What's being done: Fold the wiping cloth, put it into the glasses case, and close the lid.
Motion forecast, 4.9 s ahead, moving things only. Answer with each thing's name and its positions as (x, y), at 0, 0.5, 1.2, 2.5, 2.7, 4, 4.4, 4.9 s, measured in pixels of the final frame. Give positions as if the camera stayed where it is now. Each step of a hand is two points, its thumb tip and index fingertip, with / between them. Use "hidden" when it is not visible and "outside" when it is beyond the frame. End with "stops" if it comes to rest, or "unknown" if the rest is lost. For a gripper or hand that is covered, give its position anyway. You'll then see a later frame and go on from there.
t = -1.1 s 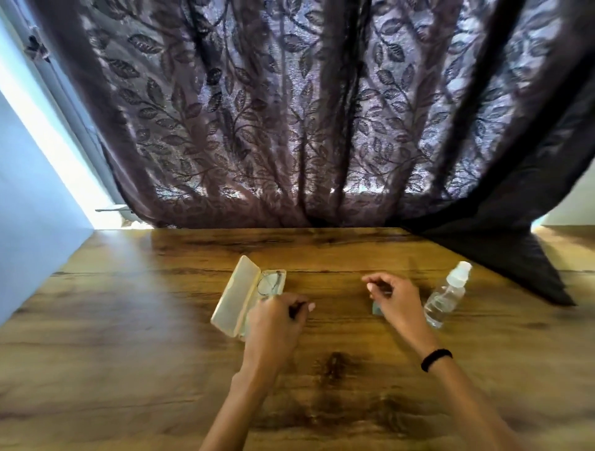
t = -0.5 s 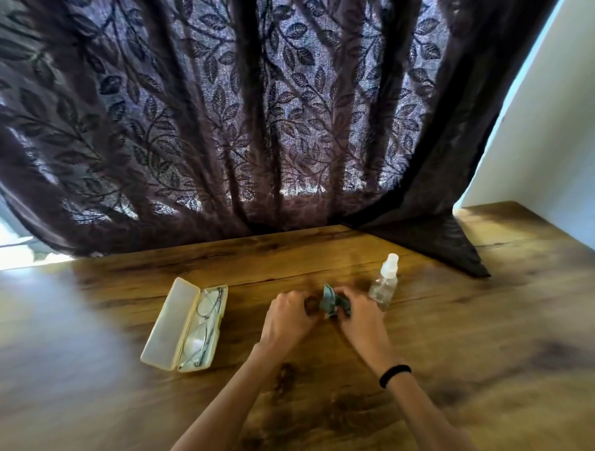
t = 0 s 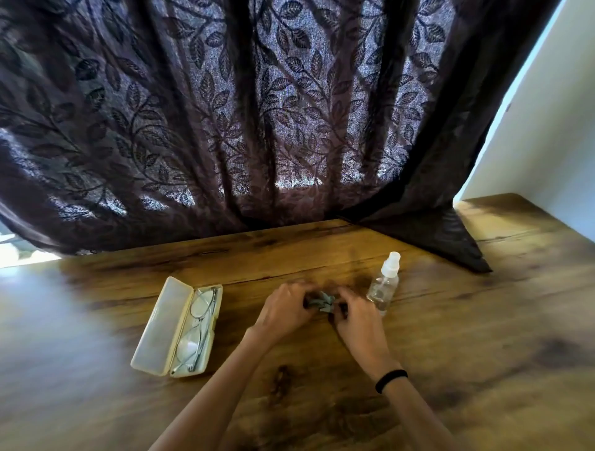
green wiping cloth: (323, 302) (304, 310) (294, 327) (297, 313) (296, 309) (246, 273) (184, 293) (199, 317)
left hand: (316, 301)/(323, 286) (293, 287)/(296, 297) (311, 303)/(308, 280) (270, 311)/(270, 311) (270, 292)/(267, 295) (217, 281)/(215, 277) (165, 340)/(166, 326) (200, 361)/(197, 353)
right hand: (333, 304)/(330, 283) (321, 295)/(317, 284) (298, 298)/(305, 286) (330, 314)/(319, 306) (325, 300)/(321, 297) (275, 257)/(272, 261) (199, 271)/(197, 263) (210, 286)/(208, 284)

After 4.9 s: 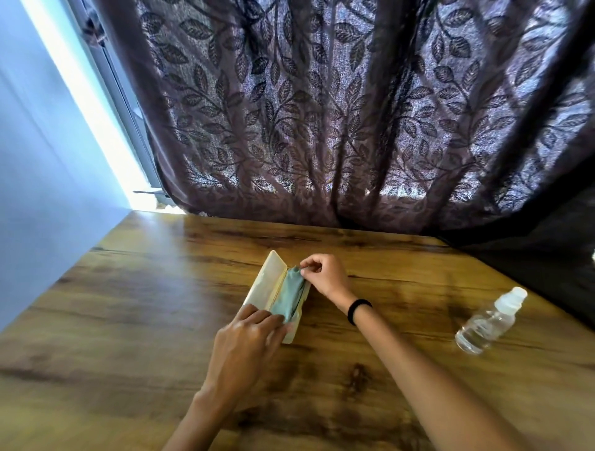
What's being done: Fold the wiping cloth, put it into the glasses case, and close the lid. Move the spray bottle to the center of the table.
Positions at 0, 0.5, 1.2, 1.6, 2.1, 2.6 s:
pale plastic glasses case: (276, 296) (277, 298) (296, 300) (298, 301) (308, 316) (308, 316)
left hand: (289, 332)/(286, 324) (256, 274)/(262, 285) (310, 295)/(288, 270) (317, 292)/(290, 267) (351, 256)/(324, 246) (498, 344)/(488, 308)
right hand: (301, 269)/(300, 267) (310, 291)/(313, 280) (315, 302)/(306, 280) (319, 298)/(311, 282) (369, 284)/(367, 271) (506, 298)/(512, 282)

